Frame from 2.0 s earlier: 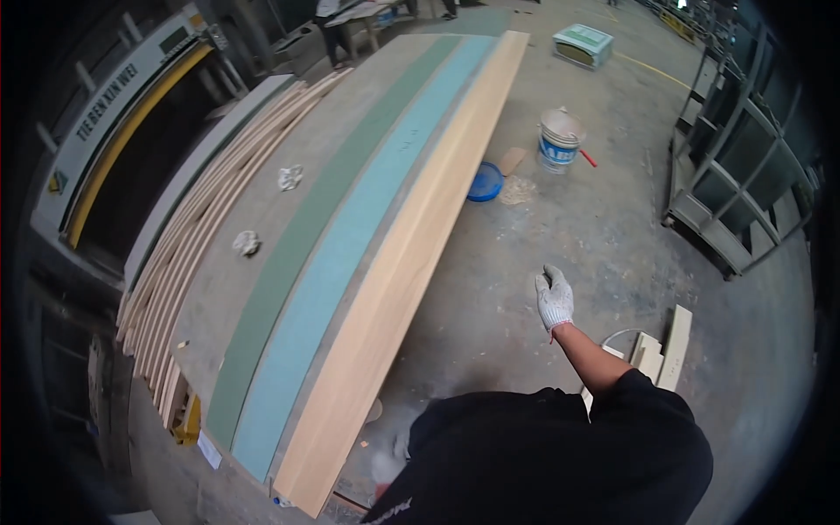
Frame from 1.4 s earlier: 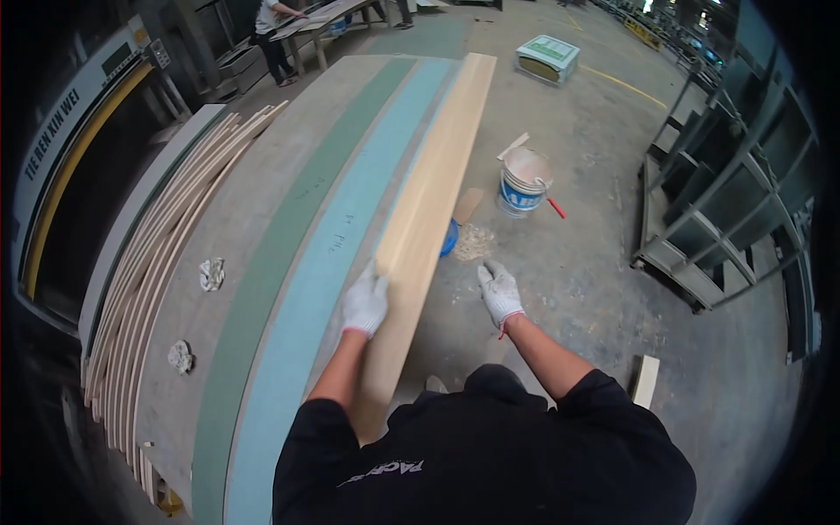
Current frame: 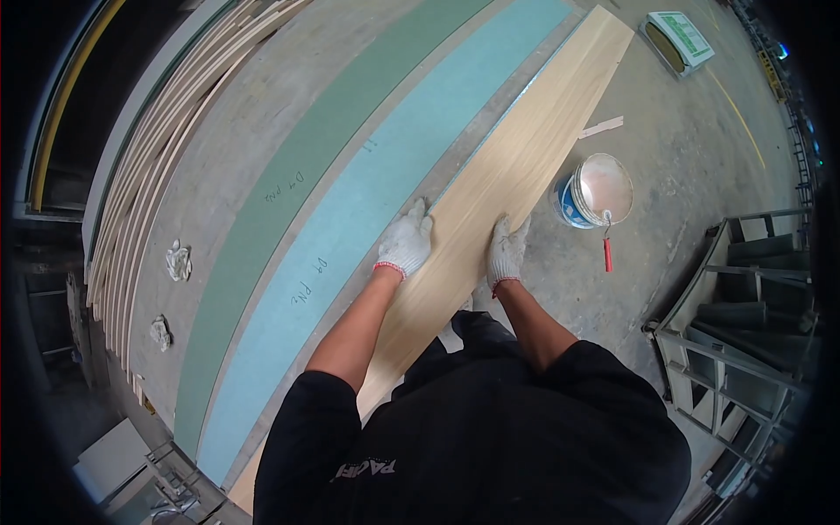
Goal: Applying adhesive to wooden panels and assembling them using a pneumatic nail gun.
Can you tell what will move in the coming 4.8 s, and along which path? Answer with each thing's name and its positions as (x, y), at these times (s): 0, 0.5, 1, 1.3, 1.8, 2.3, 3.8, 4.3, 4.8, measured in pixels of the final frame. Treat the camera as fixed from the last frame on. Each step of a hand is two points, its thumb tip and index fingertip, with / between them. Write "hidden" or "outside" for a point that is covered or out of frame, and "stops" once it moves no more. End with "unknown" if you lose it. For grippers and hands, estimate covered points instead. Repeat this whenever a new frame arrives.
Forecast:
long light wood veneer panel: (467, 230) (466, 227) (493, 173) (515, 148) (509, 192) (509, 192) (265, 457) (276, 444) (279, 444)
left hand: (428, 220)/(419, 202) (402, 202)/(388, 183) (428, 183)/(420, 166) (460, 156)/(452, 142) (387, 181)/(438, 160) (397, 446)/(352, 422) (283, 521)/(285, 514) (263, 506)/(254, 498) (264, 506)/(255, 498)
right hand: (505, 218)/(529, 213) (509, 216)/(531, 222) (537, 193)/(551, 189) (537, 171)/(549, 170) (529, 204)/(541, 179) (337, 389)/(330, 379) (232, 499)/(227, 494) (233, 482)/(234, 474) (235, 483)/(235, 475)

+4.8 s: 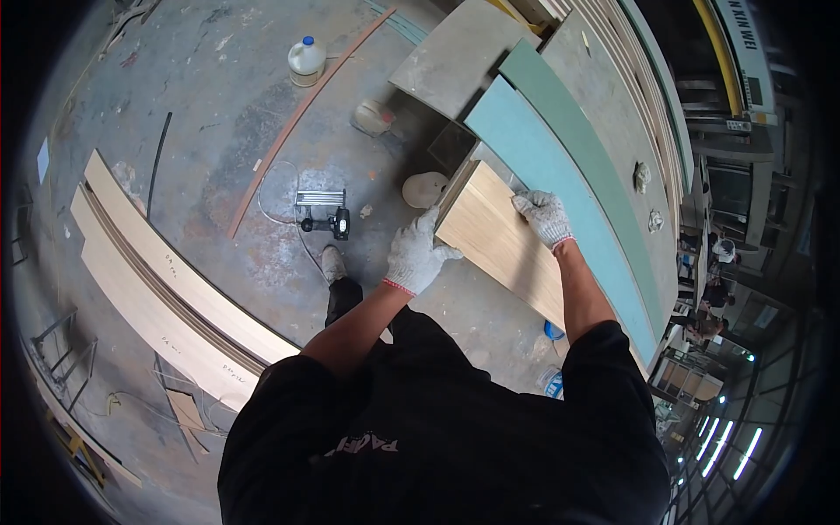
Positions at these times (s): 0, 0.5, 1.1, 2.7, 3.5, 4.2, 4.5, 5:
long light wood veneer panel: (541, 276) (543, 266) (623, 337) (623, 337) (623, 337) (623, 337) (623, 337) (608, 354)
left hand: (457, 254)/(435, 208) (457, 248)/(436, 204) (366, 259)/(368, 243) (561, 413)/(559, 408) (576, 462)/(575, 461) (631, 410)/(628, 407) (640, 391)/(641, 388) (638, 390)/(637, 389)
right hand: (514, 199)/(517, 199) (517, 195)/(518, 197) (529, 281)/(552, 260) (461, 461)/(458, 461) (592, 467)/(593, 465) (629, 410)/(630, 409) (642, 387)/(642, 383) (648, 373)/(647, 369)

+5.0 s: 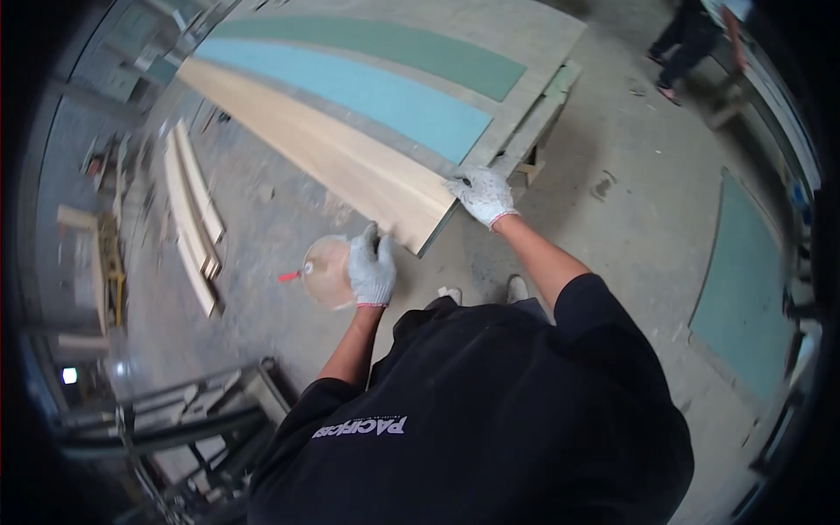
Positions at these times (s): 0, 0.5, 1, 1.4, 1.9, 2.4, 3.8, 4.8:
long light wood veneer panel: (315, 142) (313, 154) (314, 153) (307, 158) (302, 163) (301, 161) (351, 136) (323, 105)
left hand: (386, 239)/(372, 225) (421, 253)/(392, 244) (414, 250)/(370, 250) (416, 251)/(374, 256) (420, 257)/(387, 254) (416, 257)/(384, 249) (391, 383)/(382, 378) (305, 414)/(306, 411)
right hand: (451, 184)/(456, 177) (452, 191)/(456, 177) (452, 191)/(462, 186) (448, 199)/(462, 187) (449, 201)/(452, 194) (448, 198)/(449, 194) (457, 179)/(469, 174) (475, 175)/(502, 176)

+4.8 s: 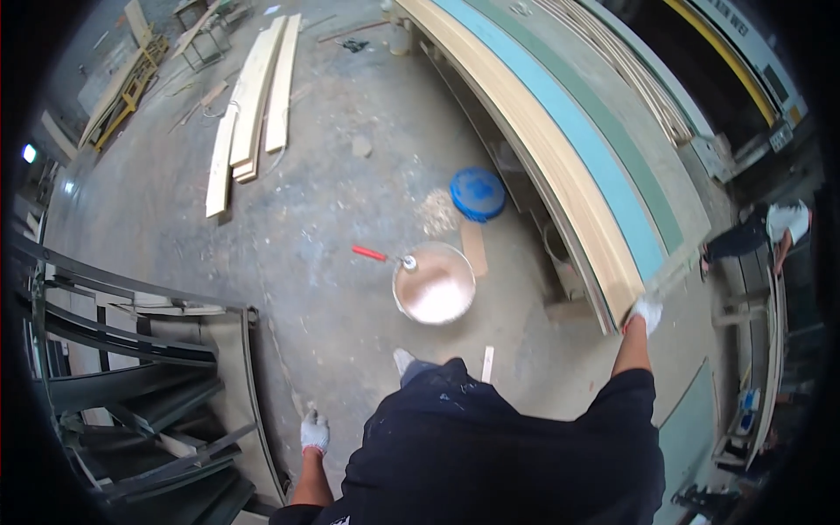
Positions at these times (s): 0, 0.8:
long light wood veneer panel: (538, 138) (464, 46)
left hand: (321, 415)/(316, 409) (229, 221)/(229, 231)
right hand: (644, 293)/(652, 302) (403, 256)/(410, 265)

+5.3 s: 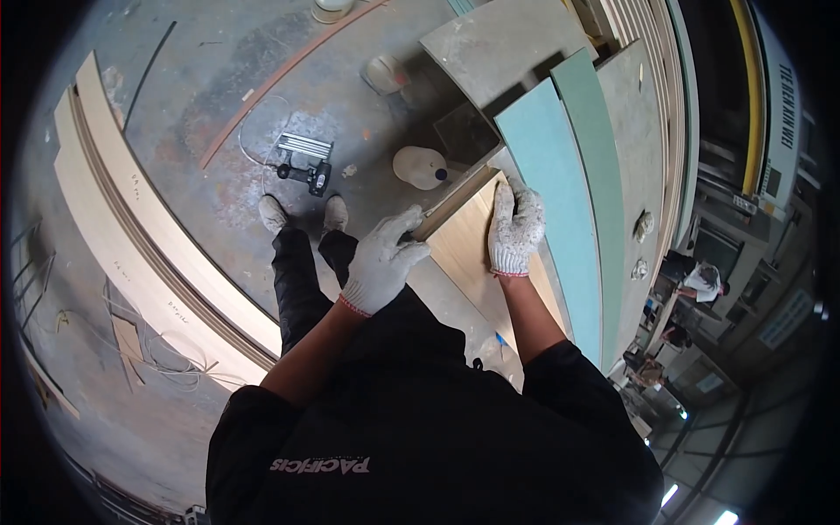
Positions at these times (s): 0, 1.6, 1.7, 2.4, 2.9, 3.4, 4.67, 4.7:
long light wood veneer panel: (492, 282) (498, 295) (498, 298) (517, 295) stops
black pneumatic nail gun: (304, 165) (304, 165) (304, 165) (304, 165) (316, 170) (256, 238) (333, 326) (337, 326)
left hand: (421, 250)/(417, 215) (433, 253)/(433, 223) (429, 254)/(424, 219) unknown
right hand: (503, 189)/(509, 183) (517, 184)/(517, 183) (520, 185)/(519, 183) (548, 248)/(551, 235) (543, 208)/(547, 201) (499, 181)/(518, 172) (478, 182)/(502, 160) (475, 181)/(498, 160)

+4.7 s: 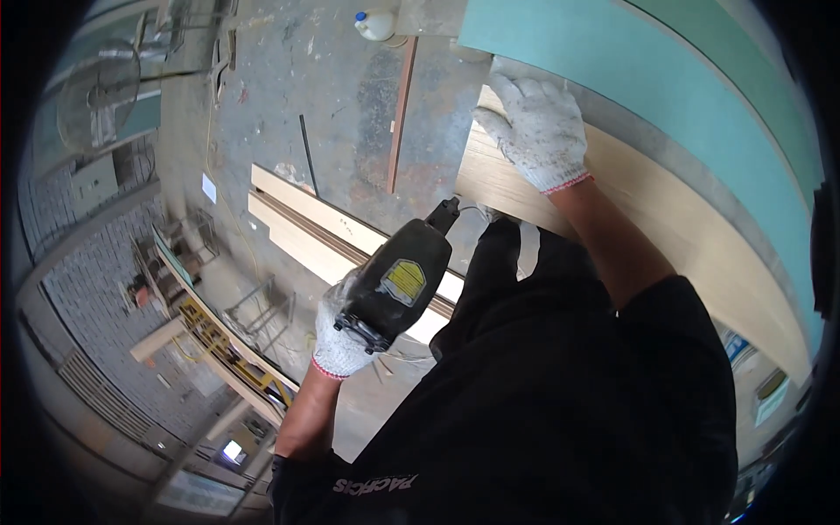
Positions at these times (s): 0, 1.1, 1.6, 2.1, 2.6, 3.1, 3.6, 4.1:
black pneumatic nail gun: (394, 282) (375, 123) (385, 118) (382, 116) (381, 118) (340, 116) (326, 136) (340, 140)
left hand: (398, 313)/(382, 273) (349, 191)/(374, 169) (361, 187)/(386, 164) (364, 179)/(380, 166) (361, 182)/(383, 166) (324, 176)/(345, 158) (306, 164)/(308, 153) (312, 162)/(312, 154)
right hand: (483, 114)/(498, 77) (536, 151)/(548, 148) (537, 149)/(550, 147) (536, 152)/(545, 149) (534, 148)/(543, 147) (539, 154)/(548, 153) (538, 152)/(547, 141) (528, 96)/(546, 97)

